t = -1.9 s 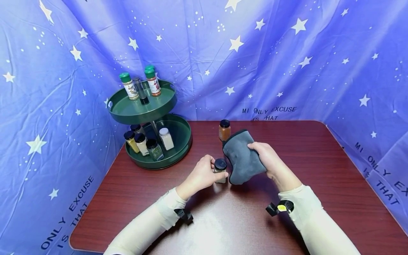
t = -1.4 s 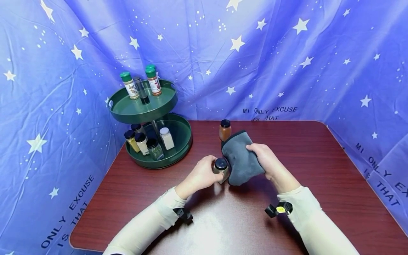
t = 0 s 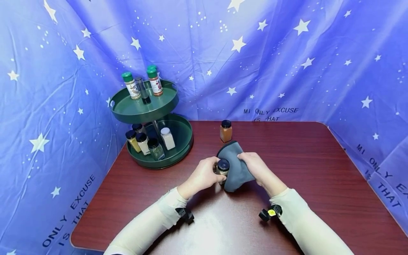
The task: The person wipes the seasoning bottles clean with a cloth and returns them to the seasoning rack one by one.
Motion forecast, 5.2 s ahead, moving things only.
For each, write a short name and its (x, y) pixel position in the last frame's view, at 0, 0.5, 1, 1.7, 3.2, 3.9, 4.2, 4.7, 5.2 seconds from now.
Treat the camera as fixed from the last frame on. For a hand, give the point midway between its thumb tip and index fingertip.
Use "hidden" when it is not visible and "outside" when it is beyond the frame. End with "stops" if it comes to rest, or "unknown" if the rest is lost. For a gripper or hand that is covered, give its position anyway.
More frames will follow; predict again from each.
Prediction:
gray cleaning cloth: (235, 166) (240, 159) (237, 165) (243, 157) (236, 148) (238, 160) (240, 155) (237, 153) (240, 152)
black-capped jar of pale seasoning: (222, 171) (223, 170) (223, 170) (223, 170) (220, 153) (219, 151) (217, 149) (221, 154) (214, 147)
left hand: (229, 172) (230, 173) (229, 173) (230, 172) (228, 156) (225, 155) (222, 152) (227, 157) (221, 150)
right hand: (244, 157) (250, 150) (245, 155) (254, 148) (245, 150) (246, 148) (253, 146) (250, 147) (256, 143)

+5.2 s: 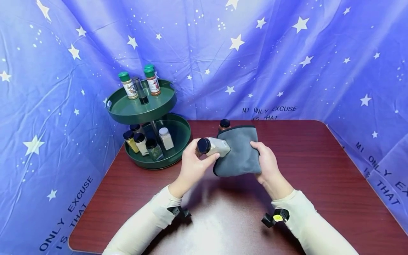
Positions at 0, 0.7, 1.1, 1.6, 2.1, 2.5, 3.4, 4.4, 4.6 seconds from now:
gray cleaning cloth: (239, 152) (235, 155) (237, 154) (241, 149) (244, 145) stops
black-capped jar of pale seasoning: (213, 147) (215, 148) (212, 146) (211, 146) (208, 147) (195, 141) (177, 135) (176, 139) (176, 139)
left hand: (220, 150) (221, 151) (219, 148) (217, 148) (214, 148) (200, 141) (183, 136) (182, 140) (182, 140)
right hand: (256, 143) (248, 148) (252, 146) (258, 140) (263, 136) stops

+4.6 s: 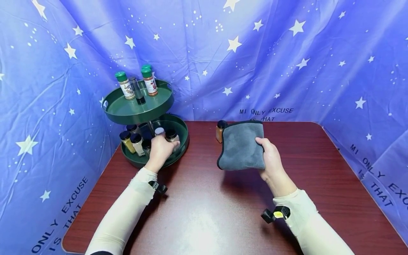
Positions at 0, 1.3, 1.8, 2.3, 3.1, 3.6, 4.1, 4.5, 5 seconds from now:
gray cleaning cloth: (242, 146) (245, 144) (246, 143) (247, 143) (251, 141) (252, 140) (253, 140) (253, 140) (257, 140)
left hand: (179, 140) (176, 139) (182, 129) (204, 127) (224, 125) (227, 129) stops
right hand: (261, 138) (265, 136) (266, 135) (267, 135) (271, 133) (272, 132) (273, 132) (272, 132) (275, 132)

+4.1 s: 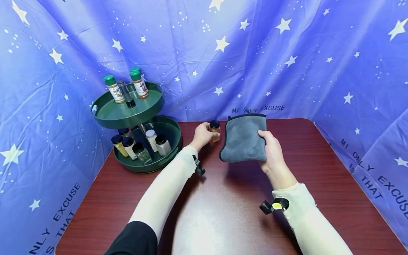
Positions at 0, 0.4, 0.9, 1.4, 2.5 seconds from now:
gray cleaning cloth: (244, 139) (243, 139) (248, 138) (245, 142) (231, 151)
black-capped jar of orange seasoning: (215, 132) (214, 130) (215, 128) (217, 146) (213, 170)
left hand: (221, 131) (220, 130) (222, 129) (225, 147) (220, 171)
right hand: (263, 130) (262, 130) (265, 130) (262, 132) (240, 145)

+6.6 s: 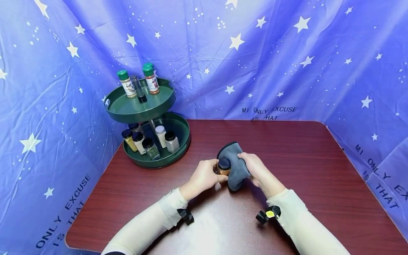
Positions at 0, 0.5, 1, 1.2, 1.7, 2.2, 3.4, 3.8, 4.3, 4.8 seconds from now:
gray cleaning cloth: (235, 165) (236, 160) (239, 156) (238, 159) (237, 159) (242, 154) (243, 152) (241, 153) (234, 159) (234, 159)
right hand: (243, 157) (246, 153) (249, 149) (247, 152) (246, 151) (253, 145) (255, 143) (250, 145) (242, 153) (238, 158)

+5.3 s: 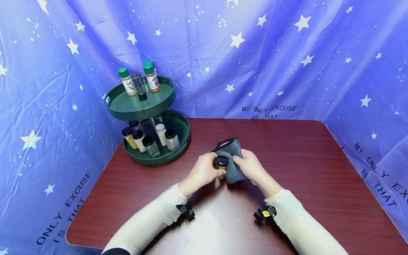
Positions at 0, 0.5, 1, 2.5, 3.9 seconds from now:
gray cleaning cloth: (232, 159) (230, 154) (231, 157) (235, 150) (233, 150)
right hand: (238, 159) (236, 157) (236, 161) (243, 152) (243, 154)

